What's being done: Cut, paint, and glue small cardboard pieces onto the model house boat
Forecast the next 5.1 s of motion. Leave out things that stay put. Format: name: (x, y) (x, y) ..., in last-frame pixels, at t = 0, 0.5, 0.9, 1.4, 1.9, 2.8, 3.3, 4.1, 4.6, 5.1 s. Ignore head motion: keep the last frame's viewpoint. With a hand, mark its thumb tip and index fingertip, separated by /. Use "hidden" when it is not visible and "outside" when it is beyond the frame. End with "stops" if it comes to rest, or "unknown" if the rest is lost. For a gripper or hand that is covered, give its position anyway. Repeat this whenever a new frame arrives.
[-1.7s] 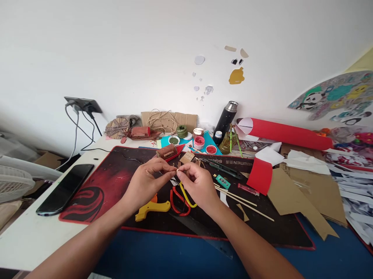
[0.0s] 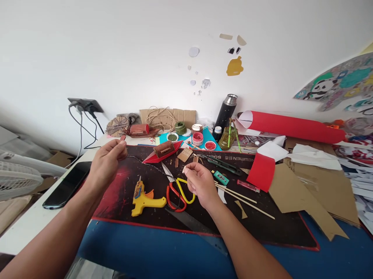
red model house boat with brown cabin: (164, 152) (164, 152) (166, 151) (168, 154) (175, 169) (174, 177) (175, 176) (176, 176) stops

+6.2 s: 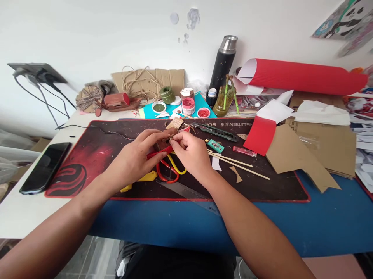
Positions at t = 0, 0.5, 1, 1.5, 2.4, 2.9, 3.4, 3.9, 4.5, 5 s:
left hand: (167, 151)/(172, 134) (165, 153)/(170, 137) (164, 153)/(170, 138) (165, 153)/(170, 137) (164, 154)/(171, 142) (164, 154)/(171, 141) (161, 150)/(166, 135) (165, 151)/(171, 136) stops

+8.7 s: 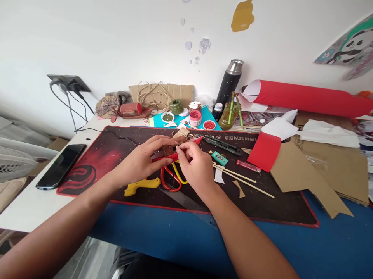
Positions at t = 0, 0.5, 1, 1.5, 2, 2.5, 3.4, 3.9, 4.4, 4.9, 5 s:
left hand: (173, 159)/(178, 145) (173, 160)/(179, 146) (171, 161)/(179, 147) (170, 157)/(173, 142) (167, 157)/(171, 143) (169, 158)/(171, 143) (172, 160)/(179, 146) (171, 162)/(179, 147) (169, 160)/(177, 146) (168, 160)/(174, 145) (168, 160)/(173, 144)

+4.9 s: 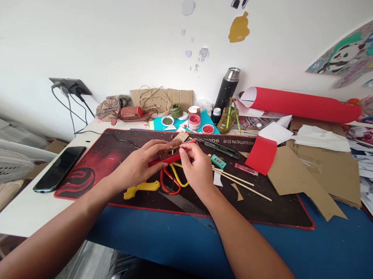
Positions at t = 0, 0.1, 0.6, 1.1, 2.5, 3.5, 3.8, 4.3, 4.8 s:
red model house boat with brown cabin: (170, 153) (170, 153) (170, 150) (171, 151) (170, 155) (168, 155) (168, 155) (168, 154) (141, 141)
tiny pale wooden stick piece: (173, 152) (172, 152) (172, 149) hidden hidden hidden hidden hidden (142, 139)
left hand: (168, 163)/(173, 148) (167, 163)/(173, 147) (168, 161)/(169, 140) (170, 163)/(172, 144) (171, 164)/(178, 151) (170, 164)/(175, 149) (171, 165)/(174, 149) (168, 163)/(170, 147) (140, 152)/(139, 134)
right hand: (181, 150)/(179, 149) (182, 150)/(179, 149) (180, 150)/(178, 151) (177, 152)/(176, 153) (177, 154)/(176, 158) (175, 154)/(175, 157) (176, 155)/(176, 158) (176, 154)/(176, 157) (136, 197)/(143, 176)

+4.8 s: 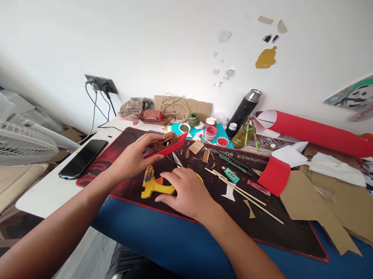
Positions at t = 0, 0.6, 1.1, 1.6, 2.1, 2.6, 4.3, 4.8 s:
red model house boat with brown cabin: (167, 145) (153, 138) (158, 128) (169, 141) (172, 142) (172, 143) (139, 116) (163, 127)
tiny pale wooden stick piece: (168, 143) (154, 136) (161, 127) hidden hidden hidden (138, 111) (163, 124)
yellow hot glue gun: (154, 186) (152, 183) (194, 149) (199, 157) (196, 158) (196, 159) (164, 169) (138, 179)
left hand: (164, 155)/(165, 139) (150, 148)/(150, 131) (157, 139)/(158, 123) (167, 151)/(170, 137) (169, 153)/(173, 142) (169, 153)/(174, 142) (143, 126)/(132, 110) (162, 137)/(160, 122)
right hand: (155, 197)/(162, 178) (155, 189)/(157, 181) (197, 149)/(189, 155) (195, 155)/(188, 168) (191, 157)/(189, 173) (192, 157)/(190, 174) (157, 177)/(167, 182) (147, 175)/(152, 173)

